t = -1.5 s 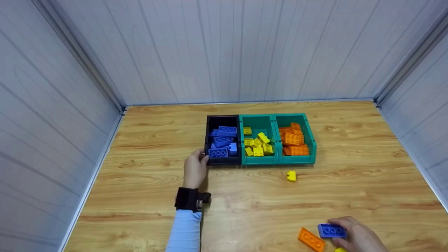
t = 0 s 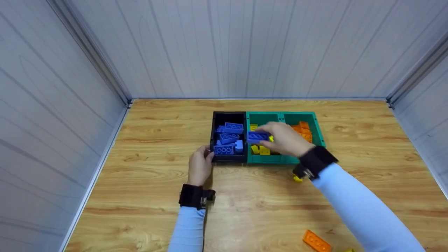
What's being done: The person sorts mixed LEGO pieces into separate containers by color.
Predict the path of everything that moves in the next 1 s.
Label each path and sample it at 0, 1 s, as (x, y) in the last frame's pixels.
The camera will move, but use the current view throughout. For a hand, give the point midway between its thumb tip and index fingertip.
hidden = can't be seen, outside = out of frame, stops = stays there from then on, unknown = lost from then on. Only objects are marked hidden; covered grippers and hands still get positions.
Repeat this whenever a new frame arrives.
long blue LEGO brick: (258, 137) (233, 133)
right hand: (255, 138) (253, 126)

